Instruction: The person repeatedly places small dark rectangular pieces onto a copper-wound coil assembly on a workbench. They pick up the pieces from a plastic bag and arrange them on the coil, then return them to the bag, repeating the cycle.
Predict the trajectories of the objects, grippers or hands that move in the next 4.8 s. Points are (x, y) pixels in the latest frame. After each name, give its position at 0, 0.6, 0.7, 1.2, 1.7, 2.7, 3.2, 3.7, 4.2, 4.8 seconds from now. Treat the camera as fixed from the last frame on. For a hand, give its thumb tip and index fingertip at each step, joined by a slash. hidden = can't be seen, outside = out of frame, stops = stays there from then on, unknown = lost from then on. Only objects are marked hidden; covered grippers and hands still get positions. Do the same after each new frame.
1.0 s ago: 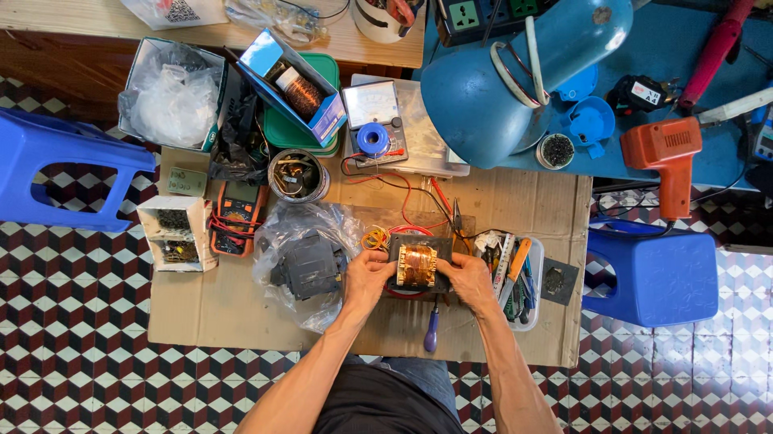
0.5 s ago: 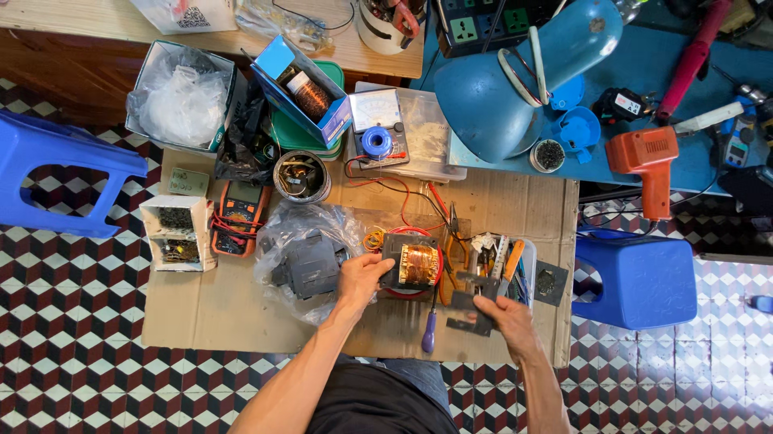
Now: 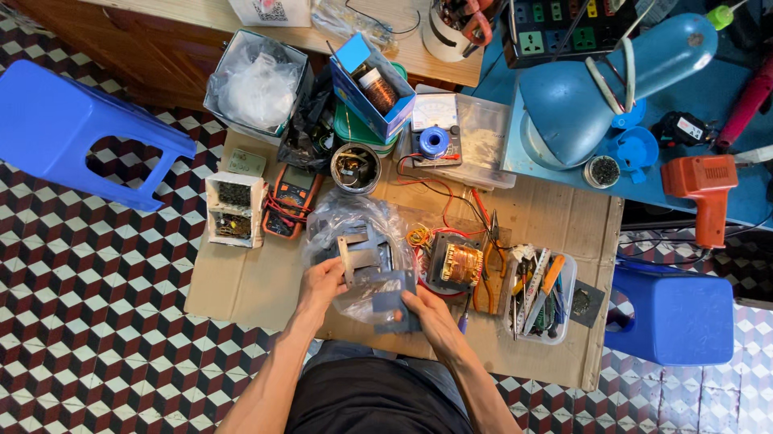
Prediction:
copper-wound transformer coil: (460, 264) (460, 264) (460, 264) (450, 280) (450, 279) (460, 271) (454, 276) (456, 267) (456, 267) (453, 273)
dark E-shaped steel lamination: hidden hidden hidden (464, 287) (510, 297) (358, 286) hidden hidden hidden hidden
dark E-shaped steel lamination: hidden hidden hidden hidden hidden hidden hidden (365, 279) (347, 259) hidden
left hand: (343, 264)/(347, 260) (409, 271)/(405, 264) (423, 271)/(416, 266) (422, 280)/(410, 271) (419, 277)/(418, 280) (337, 252)/(331, 242) (428, 271)/(419, 269) (360, 275)/(358, 274) (333, 257)/(326, 248) (430, 272)/(422, 265)
right hand: (407, 294)/(394, 297) (480, 302)/(470, 313) (486, 288)/(479, 295) (458, 282)/(463, 284) (509, 295)/(505, 298) (371, 294)/(371, 296) (480, 267)/(489, 270) (504, 292)/(500, 294) (371, 270)/(370, 257) (469, 277)/(468, 275)

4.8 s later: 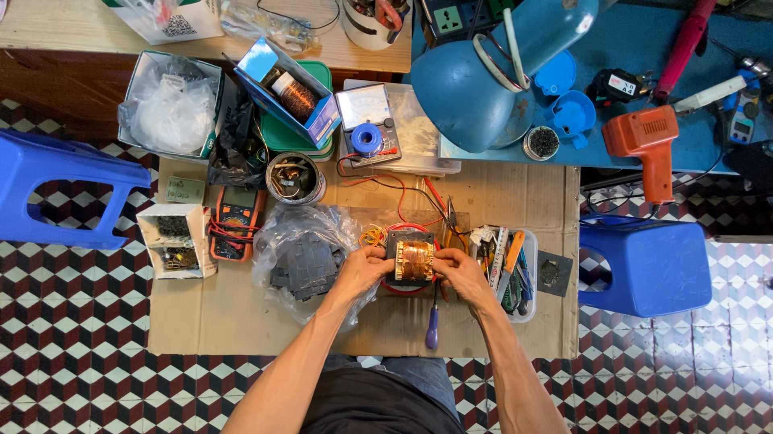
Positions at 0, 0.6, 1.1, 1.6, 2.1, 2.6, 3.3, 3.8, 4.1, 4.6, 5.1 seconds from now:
dark E-shaped steel lamination: hidden (440, 265) (481, 305) (378, 306) hidden hidden hidden hidden hidden hidden hidden
dark E-shaped steel lamination: hidden hidden (394, 258) (330, 266) hidden hidden hidden hidden hidden hidden hidden
dark E-shaped steel lamination: hidden hidden hidden hidden hidden hidden (441, 262) (476, 305) (467, 281) (451, 252) (477, 313)
left hand: (395, 262)/(388, 256) (393, 265)/(387, 265) (394, 260)/(391, 259) (315, 268)/(321, 268) (348, 272)/(346, 264) (399, 261)/(388, 260) (390, 265)/(392, 267) (398, 264)/(392, 262) (397, 261)/(392, 258) (394, 260)/(390, 257) (390, 261)/(385, 264)
right hand: (435, 260)/(435, 259) (436, 264)/(433, 257) (479, 302)/(474, 297) (381, 307)/(378, 291) (403, 303)/(398, 299) (439, 265)/(436, 267) (436, 261)/(436, 258) (479, 302)/(477, 296) (469, 277)/(468, 268) (450, 246)/(447, 241) (482, 311)/(478, 307)

